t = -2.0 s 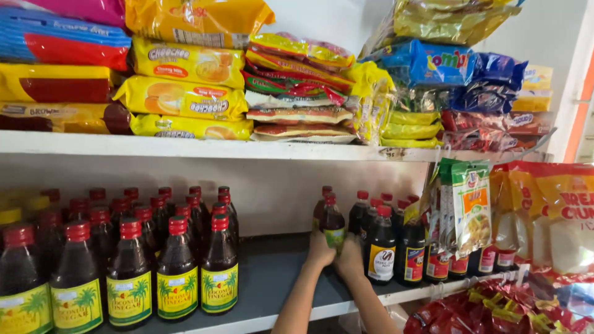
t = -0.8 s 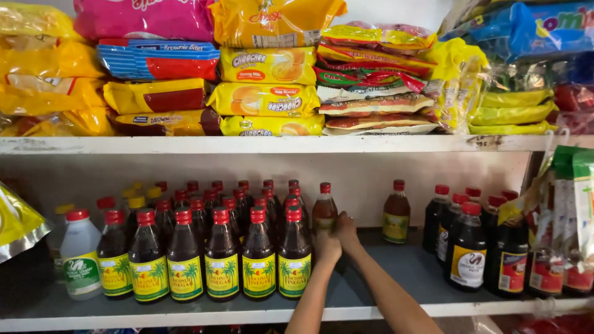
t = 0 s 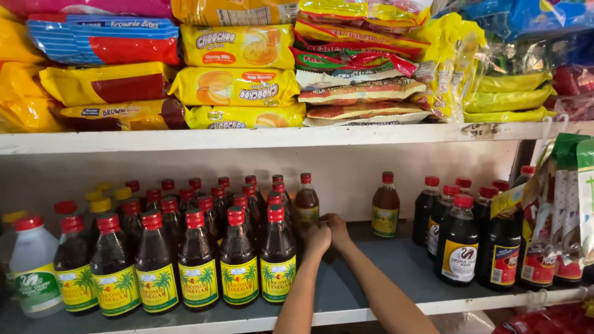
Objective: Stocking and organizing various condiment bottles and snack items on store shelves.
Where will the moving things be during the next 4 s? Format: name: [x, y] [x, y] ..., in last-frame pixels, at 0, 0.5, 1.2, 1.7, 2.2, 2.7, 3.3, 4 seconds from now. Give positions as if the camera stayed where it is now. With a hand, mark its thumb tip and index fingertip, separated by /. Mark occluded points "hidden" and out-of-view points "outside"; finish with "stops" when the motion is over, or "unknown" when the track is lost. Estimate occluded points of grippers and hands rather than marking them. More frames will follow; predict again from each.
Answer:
coconut vinegar bottle with yellow label: [385, 206] [385, 206] [385, 206] [384, 199] [382, 195] [379, 203] [332, 220] [316, 210]
left hand: [323, 220]/[321, 225] [325, 220]/[319, 226] [325, 218]/[323, 229] [368, 207]/[356, 204] [373, 211]/[373, 208] [377, 209]/[372, 212] [339, 236]/[322, 225] [337, 231]/[314, 230]
right hand: [321, 221]/[322, 218] [320, 224]/[319, 221] [318, 228]/[317, 218] [373, 211]/[395, 205] [378, 217]/[392, 211] [378, 217]/[393, 210] [336, 233]/[348, 221] [326, 223]/[331, 216]

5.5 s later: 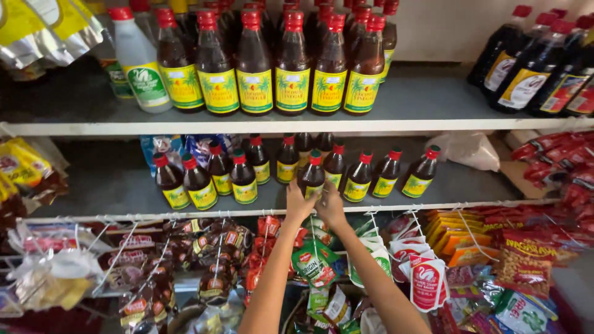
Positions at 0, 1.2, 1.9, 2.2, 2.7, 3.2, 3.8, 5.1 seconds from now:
coconut vinegar bottle with yellow label: [313, 176] [464, 94] [409, 68] [402, 71] [398, 65] [398, 63] [398, 45] [398, 45]
left hand: [318, 192]/[298, 174] [461, 124]/[427, 83] [435, 104]/[389, 83] [431, 102]/[388, 84] [431, 96]/[392, 87] [424, 98]/[391, 84] [414, 125]/[412, 112] [373, 193]/[356, 176]
right hand: [315, 200]/[324, 182] [433, 127]/[475, 90] [396, 84]/[418, 72] [390, 98]/[408, 72] [391, 92]/[406, 65] [391, 93]/[407, 65] [418, 91]/[424, 84] [367, 194]/[384, 174]

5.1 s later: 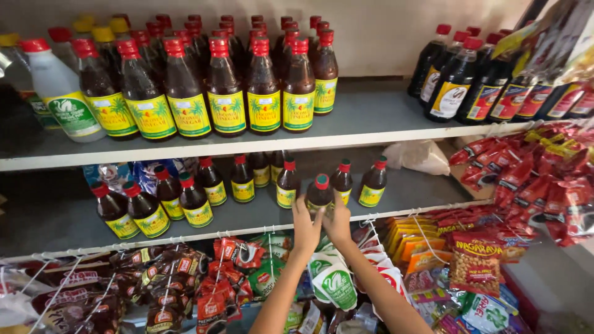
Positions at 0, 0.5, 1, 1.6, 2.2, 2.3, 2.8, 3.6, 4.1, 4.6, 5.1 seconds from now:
coconut vinegar bottle with yellow label: [319, 195] [371, 152] [352, 90] [338, 96] [332, 90] stops
coconut vinegar bottle with yellow label: [288, 184] [288, 184] [288, 184] [288, 184] [288, 184] [288, 184] [288, 184] [277, 200] [350, 209] [404, 82] [368, 81]
left hand: [323, 208]/[306, 192] [377, 176]/[345, 146] [353, 124]/[330, 100] [344, 131]/[329, 112] [334, 128]/[321, 113] [329, 134]/[318, 120] [257, 198]/[252, 187] [281, 215]/[263, 199] [356, 231]/[325, 197] [410, 113]/[378, 83] [394, 106]/[350, 96]
right hand: [319, 209]/[334, 187] [363, 175]/[380, 147] [339, 115]/[360, 93] [329, 122]/[348, 103] [326, 121]/[350, 93] [321, 126]/[344, 97] [329, 173]/[338, 165] [269, 215]/[287, 202] [332, 222]/[361, 193] [389, 99]/[415, 77] [356, 99]/[376, 85]

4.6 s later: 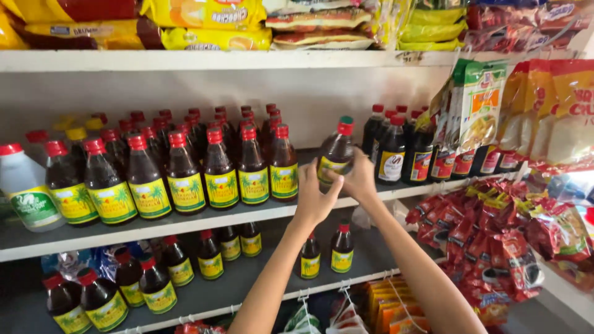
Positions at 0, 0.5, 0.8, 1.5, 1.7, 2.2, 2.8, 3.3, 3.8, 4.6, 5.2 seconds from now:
coconut vinegar bottle with yellow label: [335, 155] [317, 153] [307, 141] [298, 135] [295, 134] [296, 134] [304, 108] stops
coconut vinegar bottle with yellow label: [310, 256] [310, 256] [310, 256] [310, 256] [310, 256] [310, 256] [310, 256] [311, 247] [330, 259] [330, 146] [311, 144]
left hand: [340, 179]/[315, 158] [338, 171]/[304, 166] [326, 148]/[298, 153] [318, 143]/[302, 141] [314, 140]/[301, 141] [316, 140]/[298, 140] [335, 207]/[336, 200] [318, 263]/[302, 247] [335, 270]/[317, 247] [351, 169]/[314, 156] [331, 155]/[303, 160]
right hand: [325, 169]/[344, 151] [309, 168]/[325, 155] [310, 153]/[317, 147] [307, 155]/[301, 149] [306, 154]/[301, 149] [304, 155]/[304, 154] [361, 201]/[357, 197] [318, 266]/[322, 239] [331, 276]/[342, 245] [326, 163]/[342, 146] [310, 158]/[317, 149]

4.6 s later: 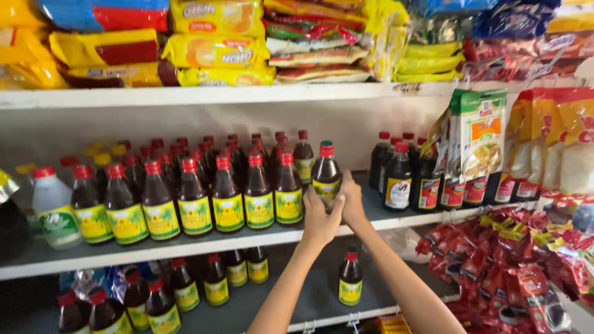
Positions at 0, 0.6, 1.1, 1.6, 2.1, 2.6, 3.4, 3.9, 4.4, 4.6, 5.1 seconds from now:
coconut vinegar bottle with yellow label: [326, 175] [314, 169] [306, 165] [309, 159] [304, 163] [307, 158] stops
coconut vinegar bottle with yellow label: [350, 277] [350, 277] [350, 277] [350, 277] [350, 277] [350, 277] [342, 283] [362, 221] [320, 176] [320, 175] [308, 175]
left hand: [343, 197]/[311, 184] [330, 182]/[306, 186] [319, 171]/[298, 179] [332, 177]/[302, 182] [331, 188]/[314, 183] [325, 260]/[323, 254] [343, 294]/[329, 275] [363, 242]/[327, 214] [337, 200]/[306, 187] [338, 203]/[315, 191] [336, 201]/[308, 193]
right hand: [323, 191]/[338, 175] [313, 184]/[320, 176] [307, 177]/[313, 171] [306, 178]/[316, 164] [312, 183]/[316, 167] [365, 245]/[364, 242] [341, 296]/[349, 272] [356, 241]/[376, 215] [314, 198]/[328, 178] [315, 196]/[329, 180] [312, 198]/[320, 178]

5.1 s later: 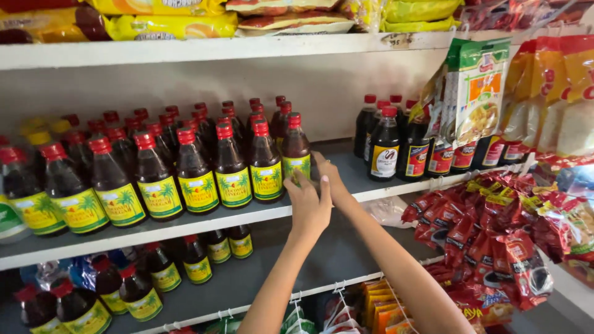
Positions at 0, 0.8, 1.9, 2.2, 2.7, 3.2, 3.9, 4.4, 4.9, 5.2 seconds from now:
coconut vinegar bottle with yellow label: [295, 150] [296, 142] [287, 135] stops
coconut vinegar bottle with yellow label: [139, 293] [139, 293] [139, 293] [126, 277] [125, 285] [189, 271] [299, 153] [295, 159] [295, 152] [293, 159]
left hand: [326, 179]/[296, 170] [324, 171]/[301, 171] [175, 276]/[175, 273] [128, 288]/[111, 283] [128, 298]/[105, 288] [189, 294]/[157, 273] [299, 194]/[285, 173] [300, 204]/[287, 182] [295, 200]/[285, 189] [292, 204]/[281, 194]
right hand: [300, 175]/[309, 154] [309, 153]/[308, 146] [242, 241]/[246, 239] [158, 295]/[162, 279] [127, 296]/[139, 274] [193, 293]/[214, 253] [291, 172]/[306, 148] [287, 177]/[305, 151] [283, 176]/[309, 155] [286, 185]/[315, 158]

